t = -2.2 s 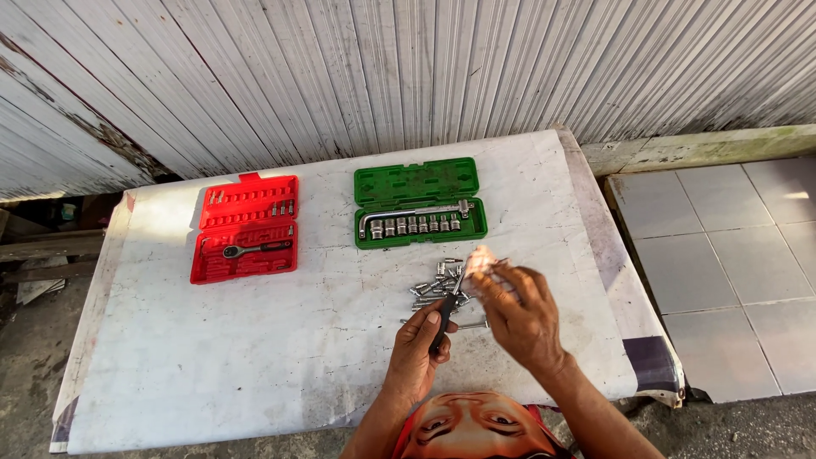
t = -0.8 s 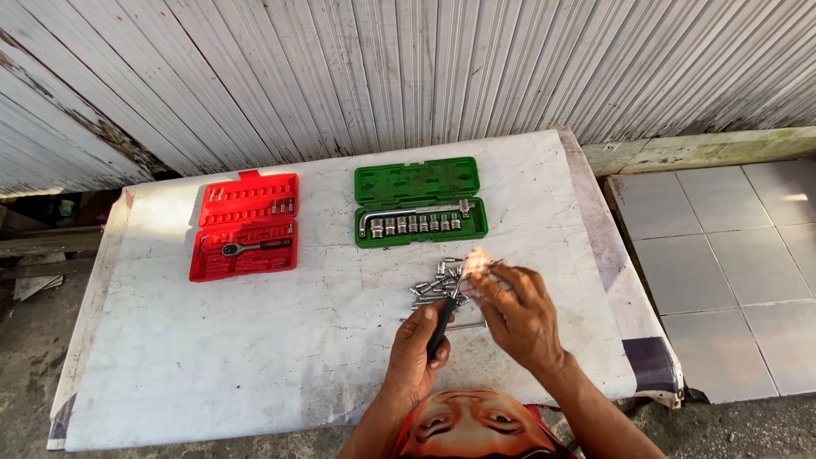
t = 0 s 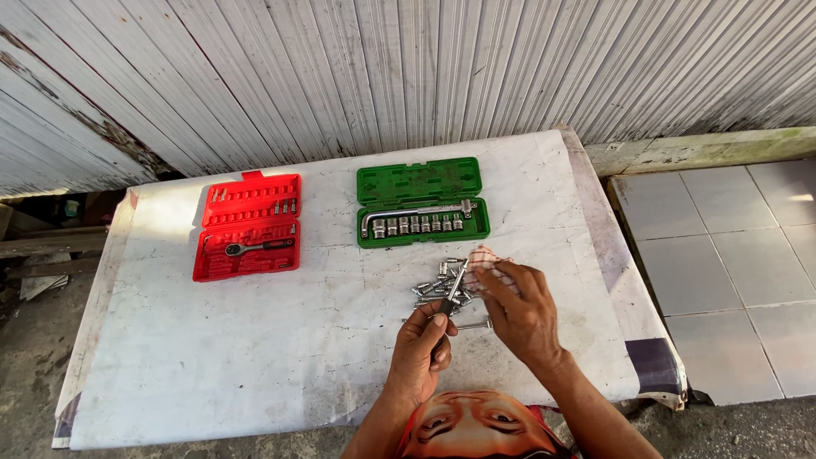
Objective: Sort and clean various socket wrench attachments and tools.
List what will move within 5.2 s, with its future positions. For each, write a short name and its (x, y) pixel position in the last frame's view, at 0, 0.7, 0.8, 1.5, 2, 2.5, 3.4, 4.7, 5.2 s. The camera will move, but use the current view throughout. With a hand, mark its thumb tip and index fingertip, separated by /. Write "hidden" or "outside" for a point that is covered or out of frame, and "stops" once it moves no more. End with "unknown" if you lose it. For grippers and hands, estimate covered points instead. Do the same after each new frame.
red and white checked cloth: (483, 266) (463, 289) (463, 287) (459, 286) (471, 271) (458, 294) (469, 290) (443, 313) (445, 316)
left hand: (438, 318)/(446, 309) (426, 310)/(440, 311) (427, 312)/(443, 305) (427, 306)/(437, 291) (446, 318)/(455, 302) (427, 311)/(441, 305) (429, 314)/(446, 305) (414, 306)/(437, 299) (422, 305)/(437, 299)
right hand: (486, 292)/(481, 270) (469, 317)/(457, 297) (470, 311)/(459, 291) (467, 305)/(455, 286) (479, 293)/(467, 276) (464, 311)/(450, 299) (476, 311)/(468, 297) (449, 339)/(436, 320) (453, 331)/(444, 307)

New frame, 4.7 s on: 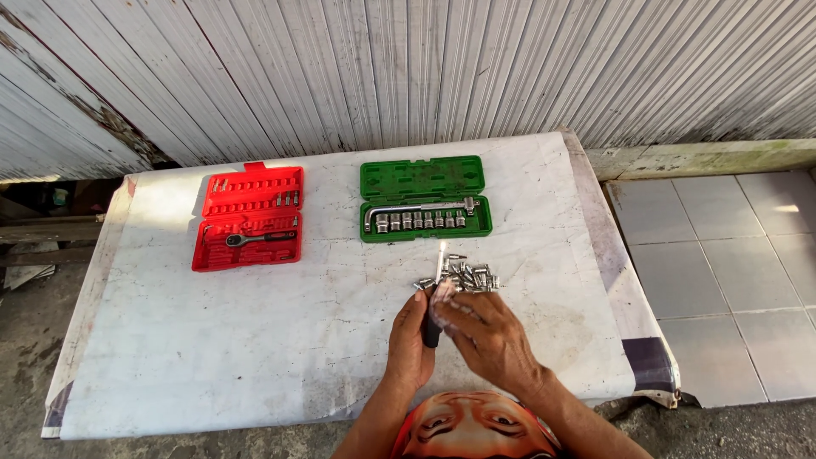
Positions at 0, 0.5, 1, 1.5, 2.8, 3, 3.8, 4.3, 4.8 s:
black-handled socket driver: (433, 300) (435, 301) (420, 287) (419, 285) (448, 312) (446, 311) (444, 309) (444, 310) (432, 289)
red and white checked cloth: (446, 301) (448, 304) (449, 305) (456, 293) (472, 273) (468, 280) (477, 270) (464, 278) (435, 322)
left hand: (416, 295)/(439, 289) (423, 294)/(439, 290) (410, 286)/(418, 275) (407, 286)/(409, 275) (440, 306)/(448, 296) (432, 302)/(449, 297) (432, 303)/(446, 304) (435, 303)/(444, 291) (420, 293)/(432, 284)
right hand: (451, 327)/(439, 307) (455, 320)/(447, 296) (458, 326)/(450, 304) (466, 318)/(459, 294) (477, 293)/(465, 272) (475, 299)/(468, 285) (482, 290)/(473, 269) (471, 301)/(460, 277) (447, 342)/(433, 328)

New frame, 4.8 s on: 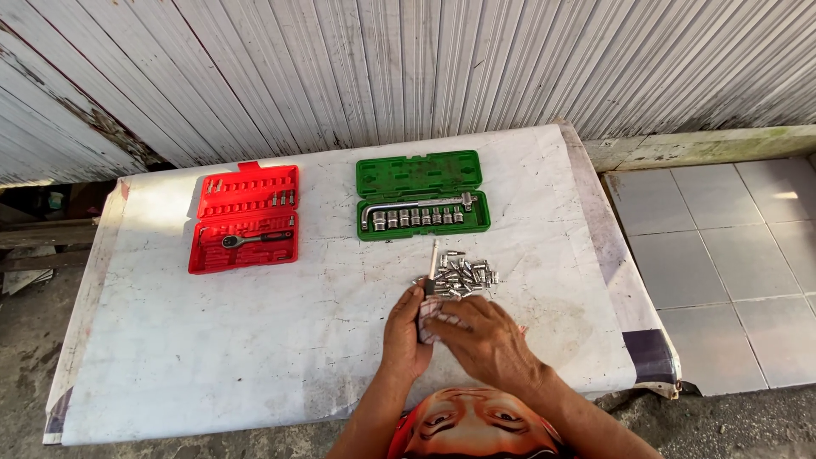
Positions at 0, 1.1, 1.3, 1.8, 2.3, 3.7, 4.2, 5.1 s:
black-handled socket driver: (430, 286) (443, 300) (445, 300) (445, 301) (436, 300) (385, 289) (404, 294) (395, 303)
red and white checked cloth: (433, 319) (467, 277) (472, 271) (468, 270) (445, 290) (416, 312) (468, 291) (511, 301)
left hand: (418, 290)/(430, 280) (442, 308)/(444, 301) (442, 307)/(446, 301) (432, 300)/(447, 295) (430, 294)/(440, 278) (382, 292)/(394, 287) (408, 300)/(406, 290) (378, 308)/(379, 300)
right hand: (446, 339)/(431, 325) (471, 303)/(463, 281) (478, 298)/(470, 274) (475, 294)/(469, 270) (451, 312)/(443, 290) (408, 328)/(410, 300) (464, 307)/(465, 284) (415, 320)/(408, 302)

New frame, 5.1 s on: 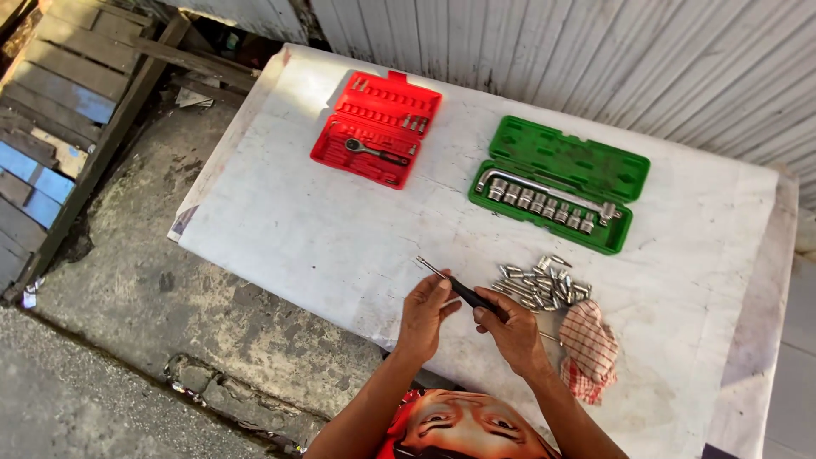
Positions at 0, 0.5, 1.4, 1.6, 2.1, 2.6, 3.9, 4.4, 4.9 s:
black-handled socket driver: (464, 291) (390, 229) (377, 167) (380, 169) (380, 166) (371, 170) stops
red and white checked cloth: (588, 349) (588, 349) (588, 349) (588, 349) (588, 349) (588, 349) (583, 345) (572, 345) (595, 372)
left hand: (445, 284)/(450, 276) (355, 218)/(350, 211) (355, 165)/(355, 163) (358, 168)/(358, 167) (360, 170)/(361, 165) (379, 188)/(386, 191) (526, 291)/(528, 285) (543, 280)/(538, 266) (544, 269)/(540, 252)
right hand: (476, 312)/(477, 291) (421, 252)/(423, 241) (418, 186)/(422, 185) (417, 185)/(422, 184) (410, 183)/(415, 178) (429, 209)/(435, 204) (576, 324)/(583, 305) (555, 357)/(577, 316) (605, 359)/(625, 328)

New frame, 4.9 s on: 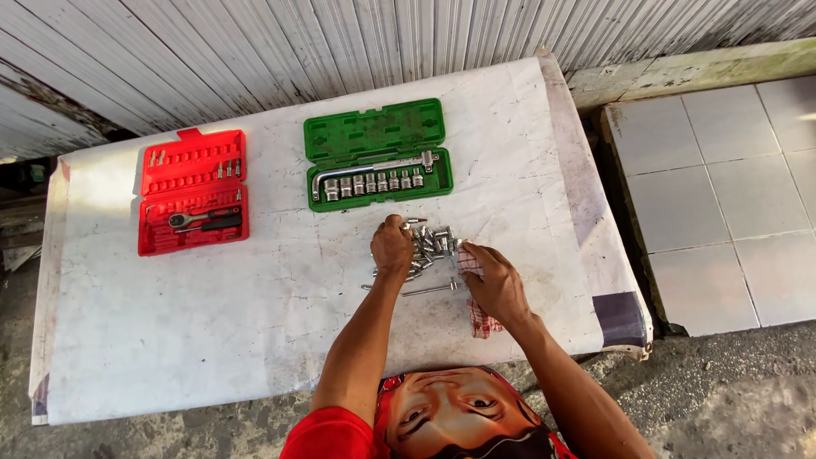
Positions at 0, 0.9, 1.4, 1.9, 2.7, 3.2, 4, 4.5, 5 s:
red and white checked cloth: (477, 288) (418, 296) (338, 317) (349, 324) (430, 314) (439, 309) (399, 317) (387, 308) (398, 302)
short chrome socket: (405, 226) (374, 255) (356, 276) (338, 297) (407, 305) (404, 292) (366, 294) stops
left hand: (407, 230)/(397, 218) (363, 260)/(374, 245) (333, 300)/(346, 290) (327, 301)/(337, 289) (402, 311)/(406, 293) (402, 302)/(401, 283) (357, 305)/(364, 283) stops
right hand: (467, 274)/(467, 242) (404, 290)/(400, 254) (328, 338)/(314, 308) (327, 335)/(328, 308) (425, 325)/(415, 301) (433, 316)/(425, 291) (381, 322)/(376, 297) (374, 322)/(362, 297) (384, 311)/(377, 285)

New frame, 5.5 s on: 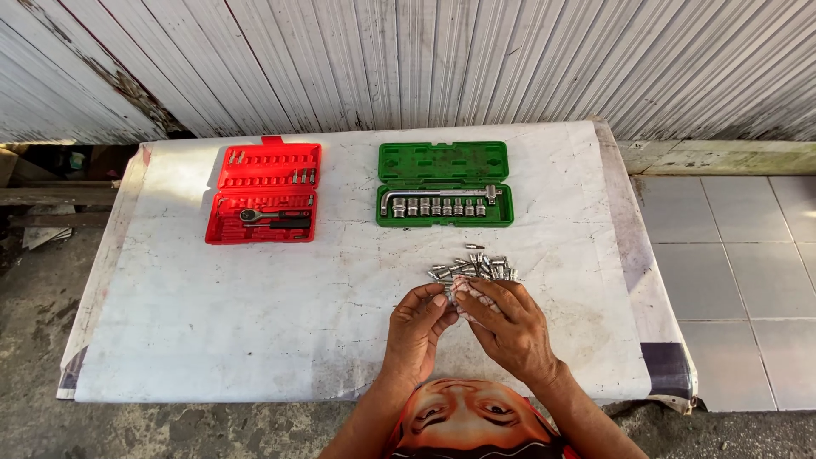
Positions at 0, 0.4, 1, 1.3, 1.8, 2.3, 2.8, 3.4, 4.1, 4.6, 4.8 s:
red and white checked cloth: (472, 298) (469, 298) (473, 303) (476, 304) (474, 309) (472, 315) (476, 324) (486, 329) (482, 321) (477, 316) (482, 315)
short chrome socket: (449, 293) (449, 301) (451, 301) (454, 306) (450, 308) (447, 305) (451, 306) (457, 306) (454, 304) (459, 306) (459, 311)
left hand: (439, 300)/(442, 288) (445, 308)/(455, 297) (440, 308)/(450, 295) (441, 311)/(450, 290) (442, 314)/(448, 295) (435, 311)/(440, 291) (445, 314)/(448, 291) (455, 318)/(457, 294) (453, 316)/(454, 292) (461, 322)/(451, 301) (460, 321)/(448, 301)
right hand: (471, 313)/(460, 294) (475, 315)/(463, 296) (473, 319)/(462, 300) (476, 321)/(466, 300) (475, 325)/(468, 301) (473, 329)/(467, 307) (467, 332)/(466, 309) (473, 330)/(473, 298) (472, 325)/(469, 303) (477, 326)/(465, 308) (480, 320)/(473, 301)

